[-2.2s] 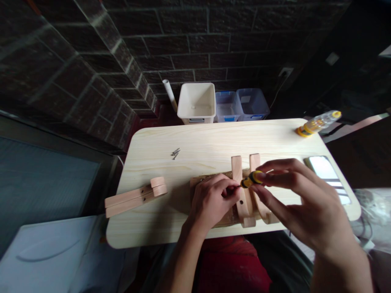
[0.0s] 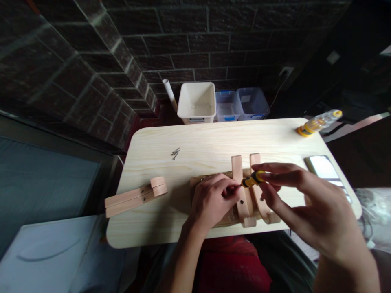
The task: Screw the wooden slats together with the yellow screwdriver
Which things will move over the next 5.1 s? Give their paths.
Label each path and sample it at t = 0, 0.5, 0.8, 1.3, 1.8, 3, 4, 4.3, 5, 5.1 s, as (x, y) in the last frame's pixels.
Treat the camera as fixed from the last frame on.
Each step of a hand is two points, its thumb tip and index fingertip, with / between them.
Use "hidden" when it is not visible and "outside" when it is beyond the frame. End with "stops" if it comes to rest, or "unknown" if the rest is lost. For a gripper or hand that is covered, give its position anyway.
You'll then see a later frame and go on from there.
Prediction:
right hand: (264, 190)/(259, 183) (264, 191)/(258, 183) (260, 188)/(257, 182) (256, 188)/(251, 183) (256, 190)/(250, 184) (258, 189)/(251, 178) (258, 189)/(254, 184) (261, 191)/(255, 182) (259, 191)/(257, 184) (257, 189)/(255, 184)

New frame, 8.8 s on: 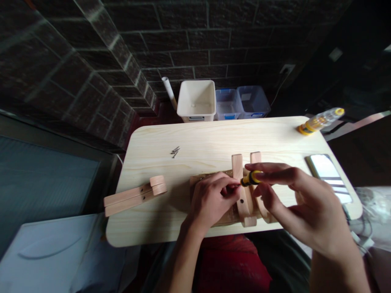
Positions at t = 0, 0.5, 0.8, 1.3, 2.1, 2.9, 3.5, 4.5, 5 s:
right hand: (260, 193)/(256, 183) (260, 188)/(255, 181) (262, 191)/(255, 181) (259, 190)/(254, 182) (259, 193)/(250, 180) (260, 194)/(250, 181) (258, 194)/(248, 180) (261, 193)/(245, 179) (258, 191)/(244, 180)

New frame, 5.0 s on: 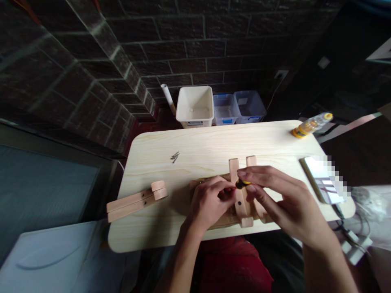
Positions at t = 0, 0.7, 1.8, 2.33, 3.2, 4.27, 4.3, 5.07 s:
yellow and black screwdriver: (243, 183) (246, 185) (239, 186) (242, 184) (238, 185) (239, 193) stops
left hand: (233, 191)/(235, 193) (234, 192)/(236, 193) (232, 191)/(236, 190) (231, 193)/(235, 192) (232, 194)/(234, 193) (234, 196)/(235, 196) (234, 196)/(234, 196) (235, 200)/(234, 196)
right hand: (252, 193)/(239, 183) (248, 193)/(242, 181) (243, 197)/(233, 186) (248, 195)/(239, 185) (244, 197)/(232, 185) (248, 183)/(245, 191) (248, 184)/(244, 191) (246, 192)/(240, 187)

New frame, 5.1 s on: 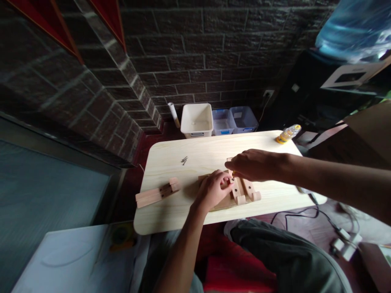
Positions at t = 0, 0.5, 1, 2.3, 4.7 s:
yellow and black screwdriver: (232, 174) (232, 174) (232, 176) (231, 182) (233, 181)
left hand: (231, 184)/(231, 181) (231, 185)/(223, 176) (232, 187)/(224, 176) (232, 190)/(227, 176) (233, 190)/(227, 180)
right hand: (236, 173)/(233, 171) (235, 169)/(233, 174) (234, 170)/(234, 175) (238, 181)/(226, 179) (237, 181)/(233, 179)

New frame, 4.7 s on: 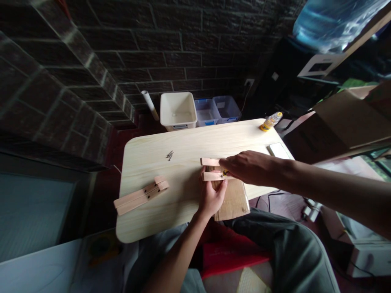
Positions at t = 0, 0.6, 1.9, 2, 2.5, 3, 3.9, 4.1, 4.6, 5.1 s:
yellow and black screwdriver: (226, 173) (226, 173) (226, 173) (227, 173) (224, 174) (229, 182) (232, 185) (228, 186) hidden hidden
wooden board with hooked slats: (228, 186) (228, 186) (228, 186) (228, 186) (228, 188) (231, 196) (232, 200) (232, 201) (233, 201) (235, 201)
left hand: (225, 180)/(218, 172) (225, 181)/(219, 171) (225, 182)/(219, 173) (225, 182)/(218, 173) (225, 182)/(218, 172) (231, 190)/(221, 179) unknown
right hand: (230, 171)/(226, 170) (228, 170)/(224, 170) (226, 175)/(223, 170) (227, 175)/(221, 170) (224, 177)/(224, 173) (228, 189)/(226, 179) (231, 193)/(228, 182) (229, 195)/(227, 184) (231, 195)/(227, 183) (230, 191)/(225, 180)

